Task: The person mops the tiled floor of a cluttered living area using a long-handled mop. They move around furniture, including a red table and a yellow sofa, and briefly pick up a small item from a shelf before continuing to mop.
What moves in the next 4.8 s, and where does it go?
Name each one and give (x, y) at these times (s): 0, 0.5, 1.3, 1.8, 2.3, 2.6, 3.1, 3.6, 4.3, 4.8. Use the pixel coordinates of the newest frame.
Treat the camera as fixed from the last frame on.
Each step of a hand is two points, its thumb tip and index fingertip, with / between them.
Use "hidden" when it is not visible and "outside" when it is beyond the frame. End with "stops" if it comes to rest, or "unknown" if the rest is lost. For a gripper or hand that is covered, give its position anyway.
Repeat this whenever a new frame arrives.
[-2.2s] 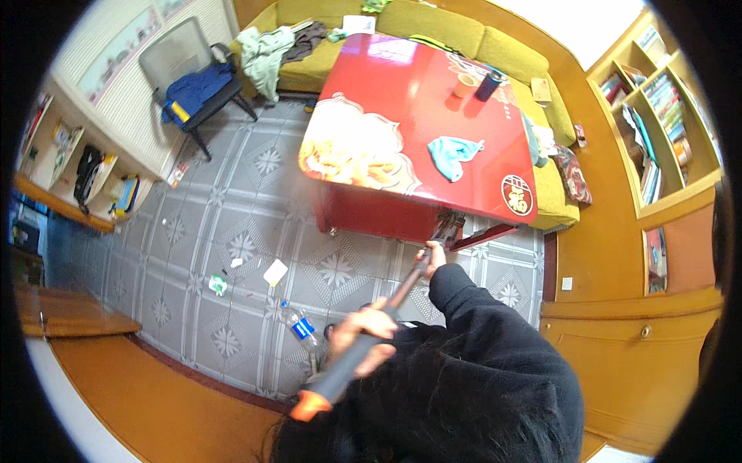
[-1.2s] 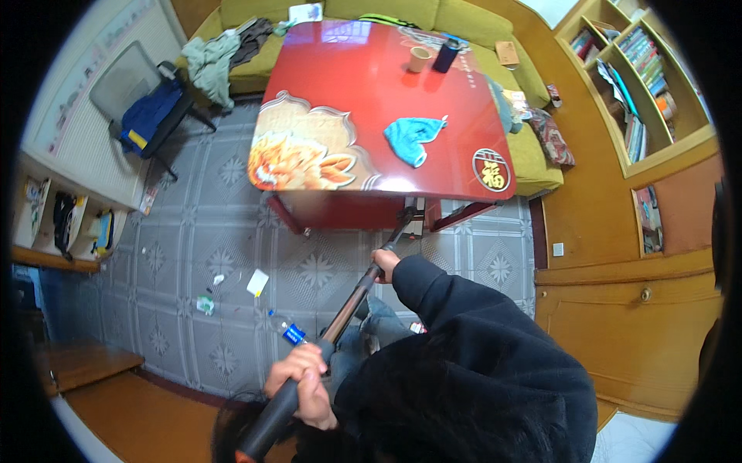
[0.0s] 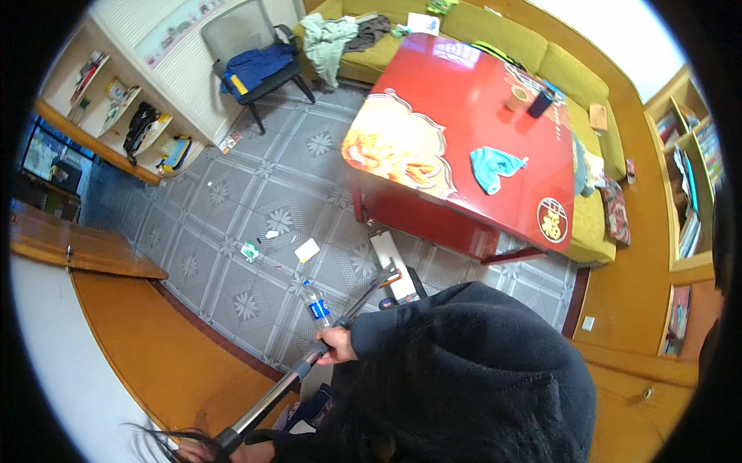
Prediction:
long-handled flat mop: (307, 363) (435, 261) (273, 350) (310, 291) (217, 301) (204, 319) (160, 308) (210, 296) (129, 255) (216, 153)
left hand: (182, 446)/(190, 446) (425, 271)/(416, 279) (137, 415)/(141, 423) (233, 280)/(226, 281) (133, 313)/(135, 320) (112, 331)/(115, 342) (71, 375)/(79, 387) (122, 296)/(127, 303) (59, 280)/(64, 286) (145, 130)/(144, 137)
right hand: (314, 336)/(317, 343) (455, 238)/(452, 243) (297, 320)/(295, 329) (360, 281)/(357, 285) (262, 280)/(259, 286) (235, 324)/(240, 322) (174, 295)/(178, 304) (265, 278)/(262, 279) (170, 242)/(169, 246) (274, 155)/(274, 158)

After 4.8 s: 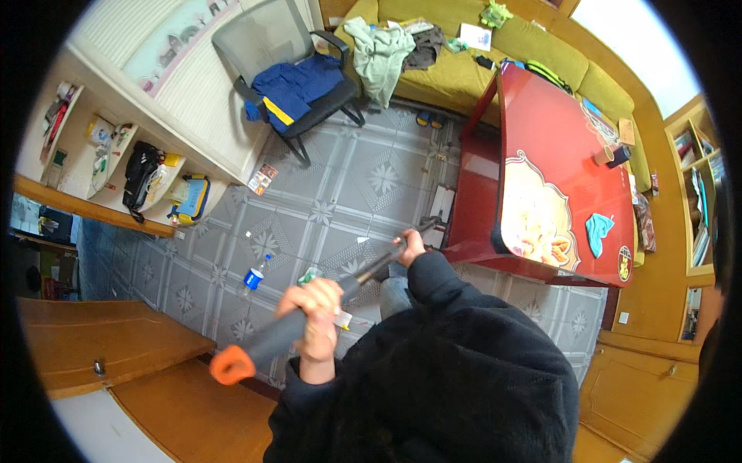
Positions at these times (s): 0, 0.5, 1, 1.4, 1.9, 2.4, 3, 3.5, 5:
long-handled flat mop: (377, 266) (291, 276) (366, 162) (399, 133) (360, 229) (359, 248) (419, 170) (361, 197) (303, 236)
left hand: (322, 309)/(312, 314) (140, 337)/(164, 360) (305, 173)/(300, 177) (360, 118)/(360, 124) (265, 260)/(263, 275) (202, 362)/(205, 365) (358, 161)/(355, 169) (283, 195)/(280, 206) (155, 287)/(161, 300)
right hand: (402, 231)/(401, 234) (291, 289)/(294, 286) (377, 181)/(380, 173) (398, 139)/(399, 147) (365, 224)/(362, 238) (379, 229)/(374, 236) (455, 169)/(455, 173) (374, 199)/(377, 204) (334, 223)/(332, 228)

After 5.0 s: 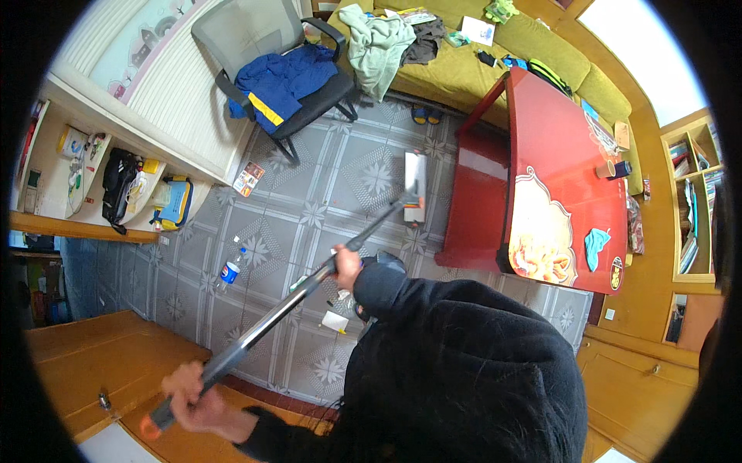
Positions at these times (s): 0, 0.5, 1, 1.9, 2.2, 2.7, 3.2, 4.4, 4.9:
long-handled flat mop: (311, 284) (346, 219) (258, 314) (322, 187) (305, 208) (269, 393) (323, 360) (216, 424) (377, 418)
left hand: (174, 391)/(184, 398) (249, 230)/(247, 240) (160, 445)/(180, 458) (228, 185)/(231, 194) (213, 257)/(220, 264) outside outside outside outside/(265, 461)
right hand: (334, 247)/(332, 253) (375, 210)/(381, 209) (272, 303)/(280, 304) (355, 187)/(360, 180) (332, 200)/(338, 198) (284, 372)/(283, 360) (334, 314)/(340, 308) (219, 396)/(219, 405) (400, 383)/(394, 383)

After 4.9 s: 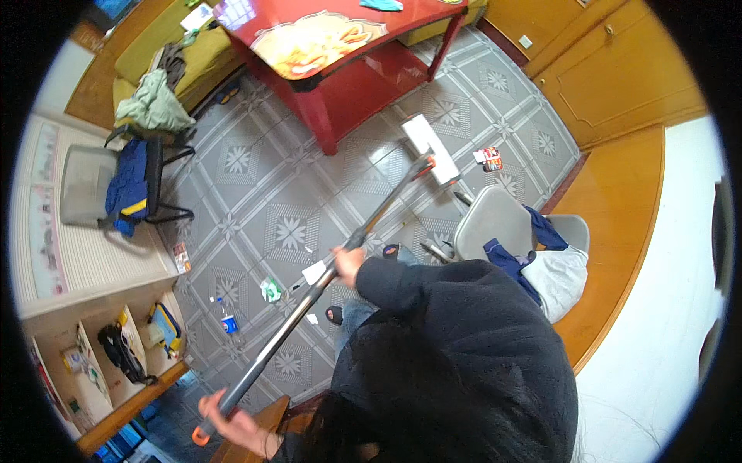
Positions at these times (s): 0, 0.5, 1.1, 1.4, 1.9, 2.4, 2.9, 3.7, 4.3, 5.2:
long-handled flat mop: (315, 292) (477, 190) (339, 258) (240, 379) (262, 332) (453, 150) (503, 74) (454, 17) (443, 17) (462, 34)
gray plastic chair with draped clothes: (516, 243) (516, 243) (516, 243) (516, 243) (516, 243) (514, 254) (514, 236) (525, 166) (515, 88) (493, 39)
red and white snack packet: (488, 159) (488, 159) (418, 171) (283, 294) (240, 312) stops
left hand: (211, 403)/(209, 398) (467, 199)/(464, 195) (266, 347)/(265, 346) outside (203, 393)/(202, 391) (476, 145)/(464, 162) (512, 81)/(509, 89) (466, 27)/(464, 31) (454, 24)/(449, 28) (455, 23)/(460, 35)
right hand: (337, 248)/(343, 256) (489, 168)/(484, 172) (357, 224)/(363, 241) (242, 339)/(254, 354) (291, 293)/(294, 306) (551, 306)/(544, 313) (550, 285)/(548, 302) (576, 183)/(583, 205) (554, 94)/(562, 111) (543, 53)/(543, 57)

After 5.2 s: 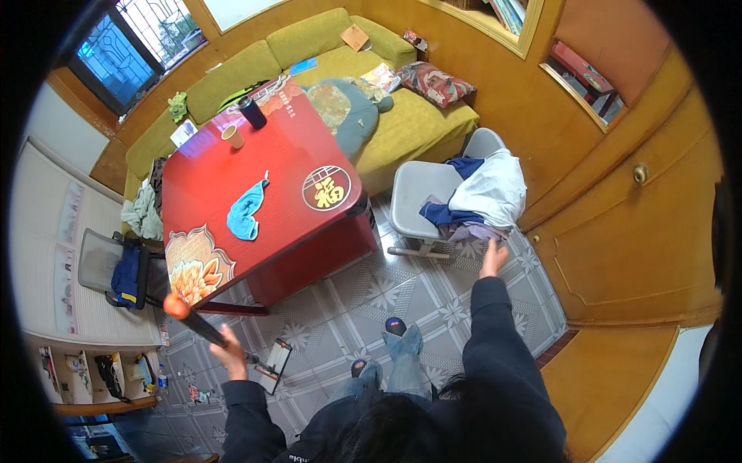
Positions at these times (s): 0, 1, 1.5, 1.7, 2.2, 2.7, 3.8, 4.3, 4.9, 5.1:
long-handled flat mop: (224, 343) outside (513, 411) (493, 413) outside outside (163, 456) (177, 462) (176, 454) (150, 452)
dark blue slipper: hidden hidden (429, 428) (429, 428) (429, 428) outside outside (218, 442) (218, 442) (208, 441)
left hand: (221, 326)/(227, 340) outside (501, 458)/(496, 461) outside outside outside (116, 462)/(114, 457) outside outside outside
right hand: (486, 239)/(488, 243) (425, 409)/(431, 411) (516, 375)/(523, 375) (500, 379)/(506, 380) (349, 442)/(353, 442) outside (193, 444)/(191, 444) (213, 444)/(209, 443) (210, 443)/(212, 440) (174, 444)/(175, 442)

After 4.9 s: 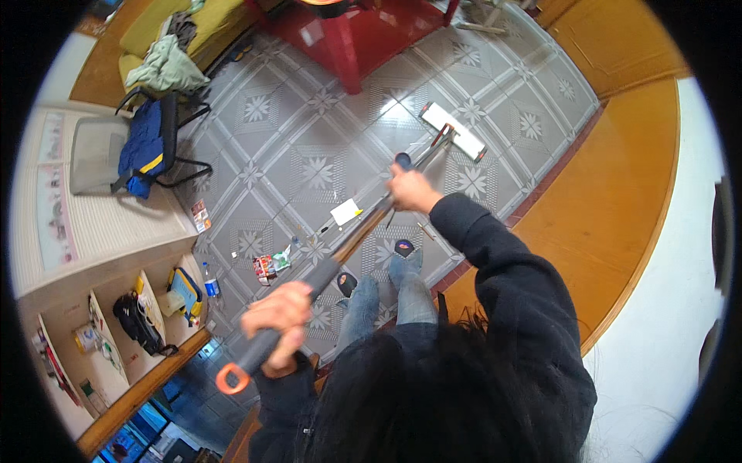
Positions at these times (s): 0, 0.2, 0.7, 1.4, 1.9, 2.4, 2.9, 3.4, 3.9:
long-handled flat mop: (359, 234) (268, 310) (216, 433) (345, 328) (229, 376) (198, 444) (237, 334) (174, 388) (171, 365)
crumpled green and white wrapper: (282, 259) (282, 259) (255, 293) (269, 286) (269, 286) (231, 322) (242, 305) stops
flat white card: (345, 212) (345, 212) (280, 295) (282, 292) (282, 292) (231, 330) (237, 324) stops
red and white snack packet: (265, 269) (265, 269) (265, 269) (265, 269) (265, 269) (167, 388) (219, 295) stops
dark blue slipper: (403, 164) (378, 216) (318, 282) (318, 282) (318, 282) (241, 343) (255, 328) stops
left hand: (303, 337)/(293, 336) (196, 430)/(196, 427) outside (272, 380)/(279, 383) (173, 428)/(175, 429) outside (188, 395)/(192, 396) (144, 449)/(148, 452) (149, 424)/(152, 422)
right hand: (394, 200)/(395, 192) (305, 276)/(306, 266) (242, 391)/(237, 384) (392, 290)/(391, 280) (283, 338)/(281, 328) (225, 405)/(220, 399) (284, 283)/(283, 275) (212, 354)/(205, 346) (200, 311)/(196, 308)

